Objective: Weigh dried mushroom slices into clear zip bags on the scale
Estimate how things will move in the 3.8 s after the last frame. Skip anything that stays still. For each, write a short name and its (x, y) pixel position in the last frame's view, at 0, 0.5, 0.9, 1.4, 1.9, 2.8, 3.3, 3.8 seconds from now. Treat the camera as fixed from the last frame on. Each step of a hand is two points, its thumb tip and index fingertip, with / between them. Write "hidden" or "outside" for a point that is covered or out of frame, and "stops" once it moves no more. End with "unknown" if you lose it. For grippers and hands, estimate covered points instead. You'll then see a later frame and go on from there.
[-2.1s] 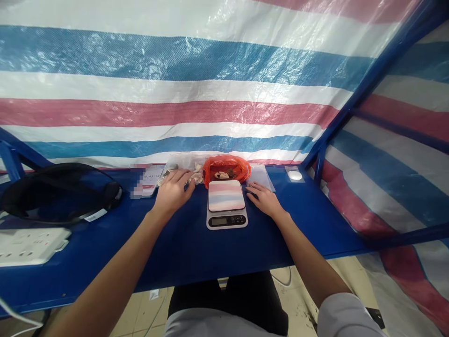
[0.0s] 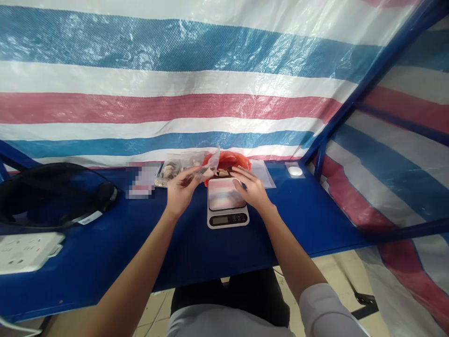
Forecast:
clear zip bag of mushroom slices: (203, 168) (218, 183) (218, 182) (216, 183) (213, 182) stops
left hand: (202, 175)/(201, 168) (209, 186)/(207, 180) (202, 184)/(199, 177) (203, 185)/(212, 180) (210, 177)/(212, 179) (215, 167)/(213, 176) (218, 170)/(215, 177) (217, 171)/(213, 177)
right hand: (235, 180)/(227, 173) (234, 176)/(232, 169) (231, 177)/(232, 176) (223, 173)/(223, 171) (219, 170)/(218, 168) (214, 170)/(213, 169) (215, 175)/(216, 177) (217, 172)/(218, 174)

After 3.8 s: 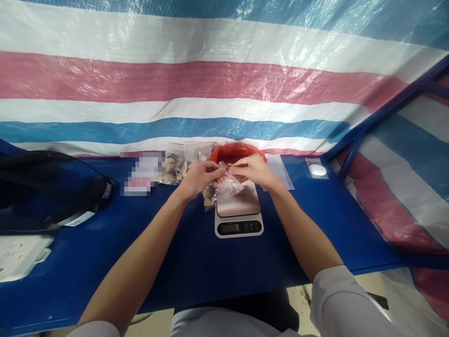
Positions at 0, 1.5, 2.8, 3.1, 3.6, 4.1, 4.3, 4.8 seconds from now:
clear zip bag of mushroom slices: (222, 185) (225, 182) (222, 177) (223, 168) (228, 150) (231, 146) stops
left hand: (229, 170)/(223, 177) (223, 172)/(220, 167) (231, 179)/(227, 164) (226, 181)/(222, 174) (226, 160)/(218, 159) (226, 151)/(217, 140) (227, 148)/(216, 146) (228, 140)/(224, 142)
right hand: (228, 171)/(230, 173) (236, 172)/(237, 174) (227, 169)/(224, 173) (236, 156)/(233, 156) (248, 139)/(244, 136) (248, 144)/(245, 144) (245, 148)/(244, 148) (245, 151)/(244, 153)

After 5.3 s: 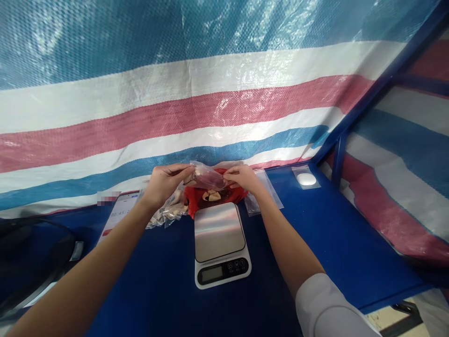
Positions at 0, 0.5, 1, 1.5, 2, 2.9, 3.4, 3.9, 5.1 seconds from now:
clear zip bag of mushroom slices: (208, 177) (210, 177) (208, 179) (207, 174) (208, 174) (199, 171) (197, 184) (205, 207) (210, 229)
left hand: (194, 170)/(195, 171) (197, 169)/(196, 173) (194, 171)/(194, 174) (196, 162)/(195, 165) (198, 171)/(195, 167) (182, 170)/(179, 175) (183, 192)/(182, 193) (188, 208)/(189, 208) (193, 223)/(193, 218)
right hand: (224, 179)/(223, 181) (228, 179)/(228, 184) (226, 179)/(225, 182) (223, 177)/(221, 180) (226, 178)/(226, 181) (218, 172)/(217, 173) (221, 172)/(221, 171) (225, 201)/(228, 190) (230, 214)/(231, 206)

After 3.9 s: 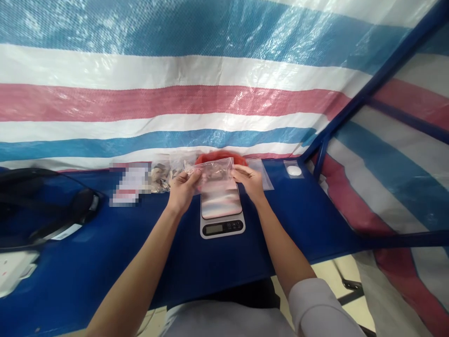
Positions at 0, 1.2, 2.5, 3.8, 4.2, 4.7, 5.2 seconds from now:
clear zip bag of mushroom slices: (214, 175) (216, 193) (260, 173) (258, 174) (258, 174) (258, 178) (258, 178)
left hand: (203, 172)/(201, 175) (204, 185)/(202, 185) (257, 185)/(260, 180) (260, 194)/(258, 185) (261, 194)/(259, 185) (237, 191)/(236, 185) (194, 203)/(194, 192)
right hand: (231, 173)/(232, 167) (233, 184)/(233, 180) (264, 160)/(263, 159) (251, 172)/(246, 169) (253, 170)/(247, 168) (259, 184)/(253, 179) (245, 201)/(241, 193)

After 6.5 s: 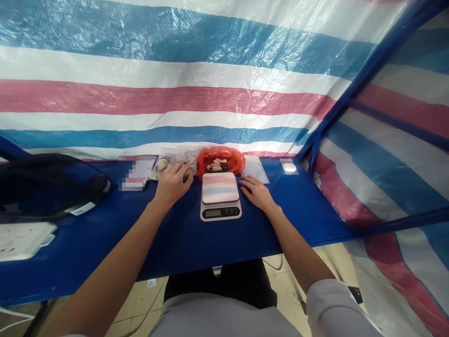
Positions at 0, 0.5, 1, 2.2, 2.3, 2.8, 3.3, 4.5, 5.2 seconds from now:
clear zip bag of mushroom slices: (187, 163) (187, 162) (186, 163) (211, 176) (210, 177) (211, 181) (210, 182) (208, 178) (208, 178)
left hand: (191, 173)/(193, 165) (190, 171)/(195, 165) (190, 165)/(193, 162) (196, 174)/(193, 173) (196, 174)/(194, 173) (195, 177)/(192, 171) (214, 161)/(213, 172) (213, 165)/(211, 170) (211, 165)/(205, 172)
right hand: (242, 188)/(238, 182) (242, 189)/(237, 184) (243, 188)/(237, 184) (226, 169)/(226, 165) (225, 171)/(227, 168) (221, 172)/(224, 172) (214, 172)/(212, 170) (215, 163)/(217, 168) (213, 167)/(213, 169)

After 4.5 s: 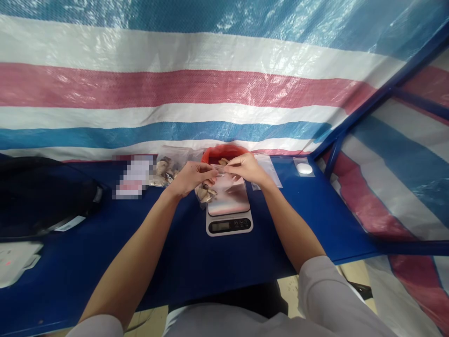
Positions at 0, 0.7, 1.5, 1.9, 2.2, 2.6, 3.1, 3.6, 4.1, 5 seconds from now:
clear zip bag of mushroom slices: (215, 187) (215, 186) (215, 182) (213, 188) (213, 188) (216, 176) (211, 152) (213, 149) (211, 147) (215, 149)
left hand: (222, 172)/(218, 177) (218, 170)/(211, 178) (220, 184)/(218, 163) (219, 180)/(218, 161) (221, 182)/(218, 161) (218, 185)/(214, 175) (210, 160)/(210, 153) (205, 146)/(196, 141) (202, 135)/(200, 137) (203, 143)/(198, 146)
right hand: (223, 169)/(226, 174) (221, 173)/(221, 175) (228, 168)/(227, 171) (212, 176)/(214, 177) (220, 170)/(217, 176) (228, 161)/(225, 163) (232, 139)/(230, 136) (230, 145)/(228, 147) (226, 150)/(225, 152) (228, 152)/(227, 154)

